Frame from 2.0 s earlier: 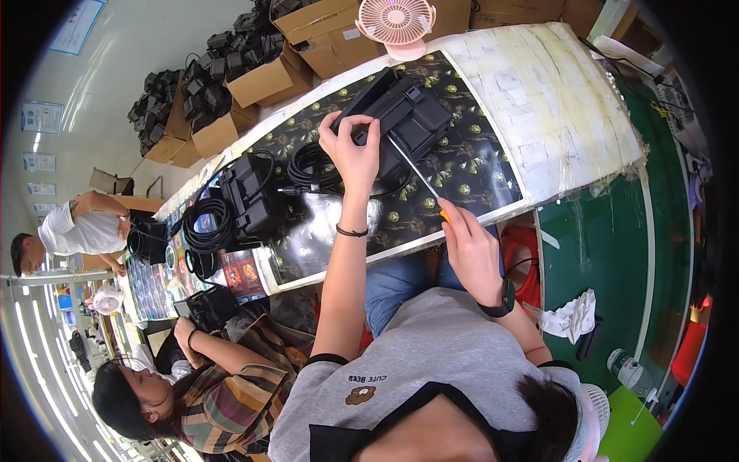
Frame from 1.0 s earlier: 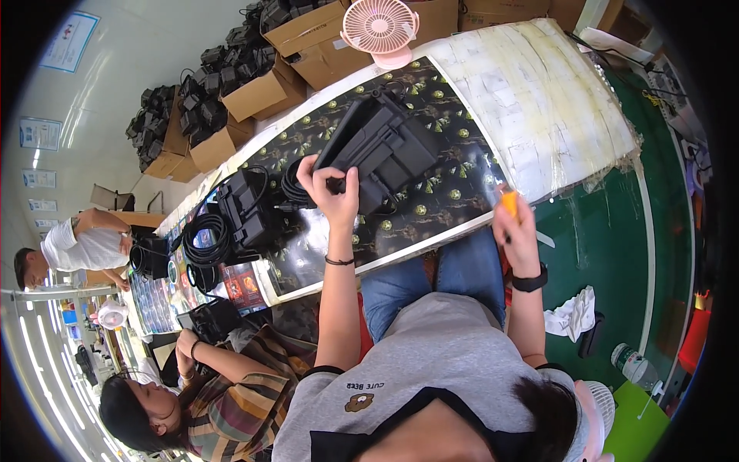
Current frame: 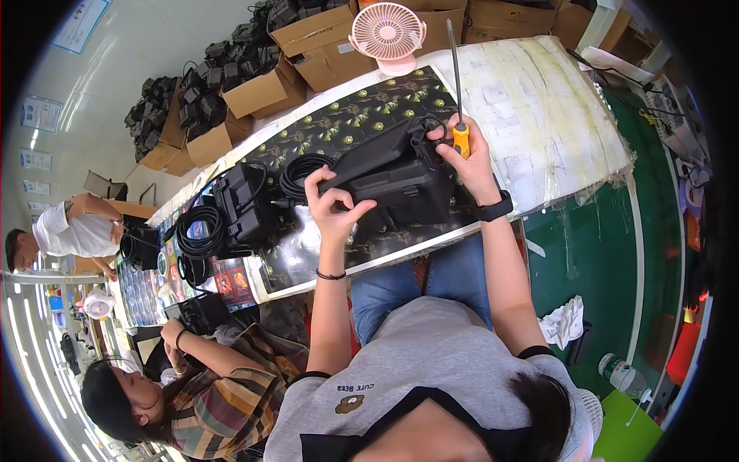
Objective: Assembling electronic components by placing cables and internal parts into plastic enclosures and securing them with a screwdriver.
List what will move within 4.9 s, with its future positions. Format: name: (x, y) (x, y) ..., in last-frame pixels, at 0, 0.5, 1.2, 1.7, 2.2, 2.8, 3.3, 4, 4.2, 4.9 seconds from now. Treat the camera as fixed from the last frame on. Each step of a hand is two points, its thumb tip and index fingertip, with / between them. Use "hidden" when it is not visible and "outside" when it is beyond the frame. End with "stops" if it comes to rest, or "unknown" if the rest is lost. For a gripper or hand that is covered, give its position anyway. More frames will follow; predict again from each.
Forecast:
yellow-handled screwdriver: (460, 110) (479, 116) (493, 117) (491, 129) (458, 136) (452, 152) (442, 158) (434, 160) (428, 161) (426, 162)
black plastic enclosure with hinged panel: (393, 179) (403, 178) (404, 186) (398, 152) stops
coiled black cable: (305, 179) (305, 179) (305, 179) (305, 179) (285, 185) (361, 145) (369, 157) stops
left hand: (378, 205)/(347, 210) (386, 198)/(359, 200) (387, 188)/(362, 192) (299, 196)/(279, 209) (312, 184)/(296, 184) (400, 186)/(397, 169) (407, 203)/(408, 188) stops
right hand: (436, 145)/(444, 118) (446, 145)/(460, 126) (453, 142)/(472, 124) (481, 141)/(490, 130) (443, 162)/(452, 140) (449, 180)/(456, 158) (423, 201)/(439, 166) (423, 199)/(435, 169) stops

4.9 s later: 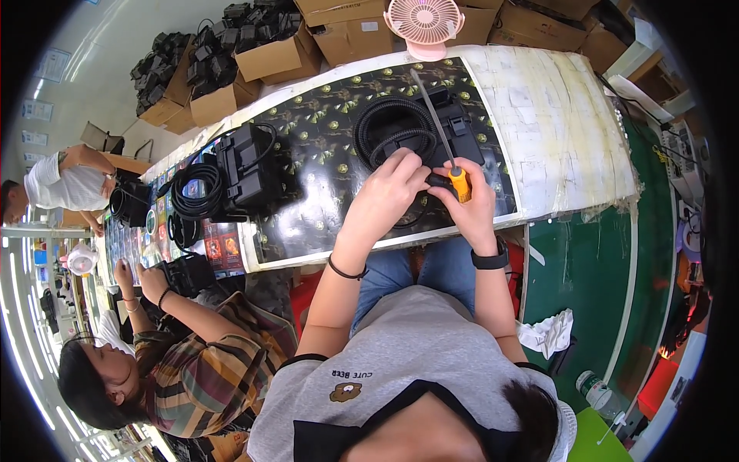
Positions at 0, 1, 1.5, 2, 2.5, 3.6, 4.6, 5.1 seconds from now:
yellow-handled screwdriver: (448, 151) (453, 139) (485, 127) (487, 128) (489, 130) (473, 143) (509, 151) (655, 238)
black plastic enclosure with hinged panel: (427, 139) (427, 139) (428, 135) (428, 137) (421, 139) (274, 173) (229, 149) (229, 149)
coiled black cable: (394, 133) (399, 134) (397, 131) (423, 127) (415, 131) (255, 164) (210, 144) (210, 144)
left hand: (420, 188)/(423, 170) (414, 189)/(423, 174) (414, 183)/(423, 166) (421, 184)/(432, 171) (374, 172)/(358, 145) (325, 189)/(255, 203) (302, 147)/(265, 149) (411, 196)/(418, 178)
right hand: (433, 187)/(452, 159) (438, 183)/(452, 157) (464, 148)/(482, 136) (467, 149)/(477, 142) (464, 147)/(472, 140) (463, 160)/(465, 149) (509, 194)/(518, 186) (640, 215)/(640, 223)

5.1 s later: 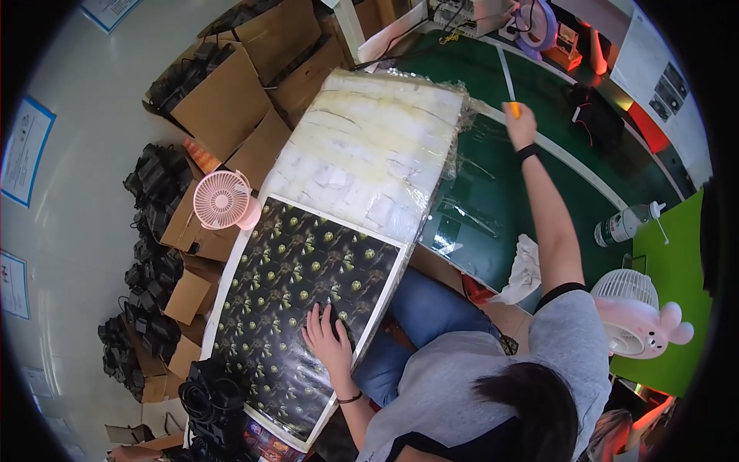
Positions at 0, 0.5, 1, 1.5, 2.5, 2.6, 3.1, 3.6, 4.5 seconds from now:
yellow-handled screwdriver: (510, 92) (561, 95) (574, 93) (547, 69) (352, 264) (394, 214) (421, 158) (451, 163) (335, 222)
black plastic enclosure with hinged panel: (597, 118) (597, 118) (590, 108) (561, 98) (317, 233) (320, 232) (332, 247) (328, 288) (316, 316)
coiled black cable: hidden hidden hidden hidden (468, 162) (468, 162) (468, 162) (481, 170) (368, 204)
small white battery with red wires: hidden hidden hidden hidden (330, 339) (330, 339) (330, 339) (330, 392) (303, 433)
left hand: (337, 317)/(328, 303) (338, 323)/(328, 308) (336, 323)/(325, 308) (337, 323)/(326, 308) (354, 316)/(303, 302) (361, 305)/(310, 289) (384, 264)/(358, 255) (375, 322)/(357, 322) (327, 380)/(311, 370)
right hand: (482, 102)/(491, 104) (550, 105)/(561, 105) (565, 92)/(562, 92) (551, 68)/(550, 75) (351, 305)/(346, 299) (378, 267)/(370, 257) (418, 168)/(418, 158) (445, 172)/(455, 162) (326, 255)/(323, 246)

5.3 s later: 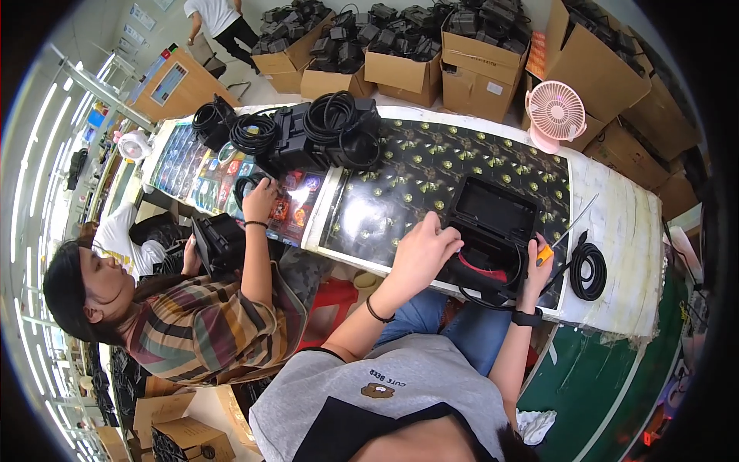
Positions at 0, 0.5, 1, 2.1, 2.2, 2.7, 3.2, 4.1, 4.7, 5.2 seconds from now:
yellow-handled screwdriver: (557, 241) (555, 233) (559, 255) (560, 257) (560, 257) (561, 254) (577, 253) (586, 248) (572, 221) (578, 222)
black plastic enclosure with hinged panel: (490, 237) (486, 241) (482, 251) (481, 253) (482, 253) (485, 246) (489, 228) (495, 228) (506, 227) (493, 230)
small white battery with red wires: (453, 252) (474, 266) (470, 266) (470, 266) (470, 266) (470, 266) (470, 266) (470, 266) (470, 266) hidden
left hand: (452, 234)/(455, 224) (484, 301)/(484, 278) (436, 309)/(447, 305) (442, 298)/(442, 284) (447, 303)/(457, 294) (483, 315)/(498, 305) (484, 305)/(486, 296) (478, 305)/(479, 295) (495, 296)/(500, 287) (498, 292)/(508, 284)
right hand: (531, 239)/(535, 245) (528, 242)/(535, 246) (521, 258)/(538, 261) (523, 260)/(538, 262) (521, 259)/(537, 261) (522, 255)/(539, 257) (527, 254)/(555, 257) (568, 249)/(566, 252) (570, 218)/(561, 224) (547, 241)/(564, 246)

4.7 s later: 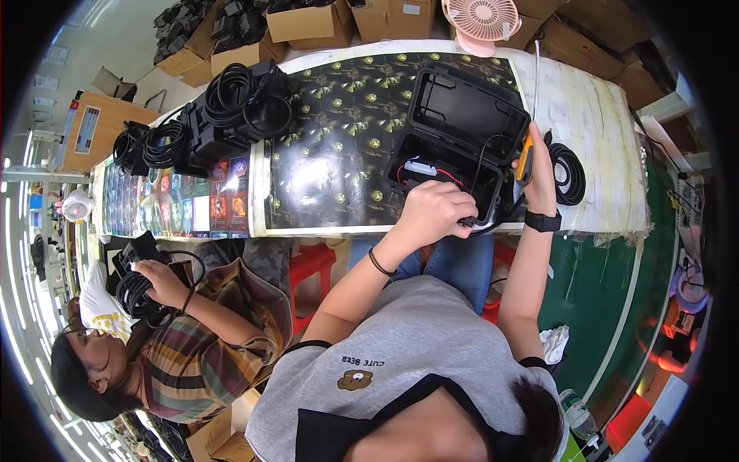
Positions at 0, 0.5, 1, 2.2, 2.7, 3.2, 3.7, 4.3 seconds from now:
yellow-handled screwdriver: (532, 125) (540, 126) (518, 136) (517, 119) (527, 130) (516, 131) (503, 70) (459, 59)
black plastic enclosure with hinged panel: (457, 148) (441, 157) (430, 150) (443, 150) (447, 129) (446, 128) (445, 130) (437, 116)
left hand: (466, 225)/(469, 215) (469, 219)/(477, 210) (393, 188)/(372, 181) (389, 130)/(385, 128) (442, 86)/(427, 93) (437, 78)/(423, 88) (433, 83)/(420, 93) (426, 68)/(409, 84)
right hand: (529, 121)/(519, 130) (508, 155)/(531, 156) (488, 179)/(509, 164) (490, 158)/(514, 146) (505, 137)/(517, 130) (495, 147)/(496, 135) (503, 97)/(508, 88) (461, 73)/(466, 63)

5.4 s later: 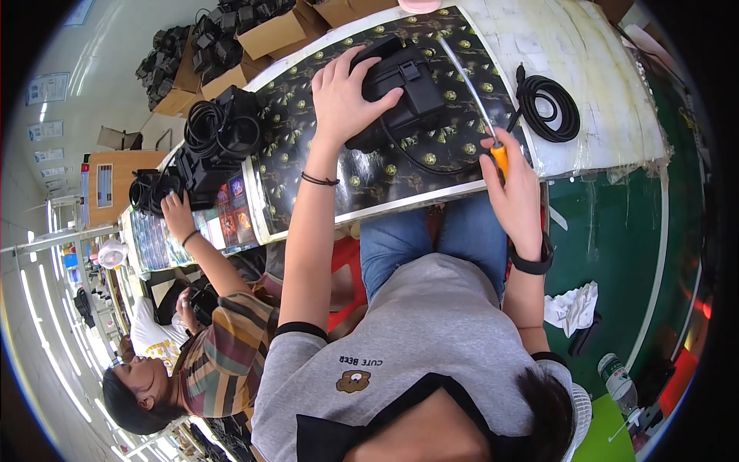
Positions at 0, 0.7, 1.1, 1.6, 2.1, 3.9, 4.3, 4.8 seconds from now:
yellow-handled screwdriver: (486, 121) (448, 167) (446, 167) (437, 168) (433, 175) (402, 194) (513, 138) (488, 97)
black plastic enclosure with hinged panel: (390, 97) (386, 104) (388, 102) (387, 102) (383, 102) (368, 109) (386, 132) (389, 141)
left hand: (398, 93)/(377, 58) (394, 97)/(362, 69) (388, 94)/(362, 67) (355, 90)/(340, 72) (357, 90)/(342, 71) (331, 107)/(321, 87) (335, 122)/(326, 102) (358, 142)/(350, 123)
right hand: (486, 142)/(496, 118) (475, 200)/(466, 168) (470, 198)/(458, 165) (460, 198)/(448, 168) (447, 204)/(442, 172) (423, 213)/(400, 193) (479, 216)/(478, 202) (450, 117)/(464, 112)

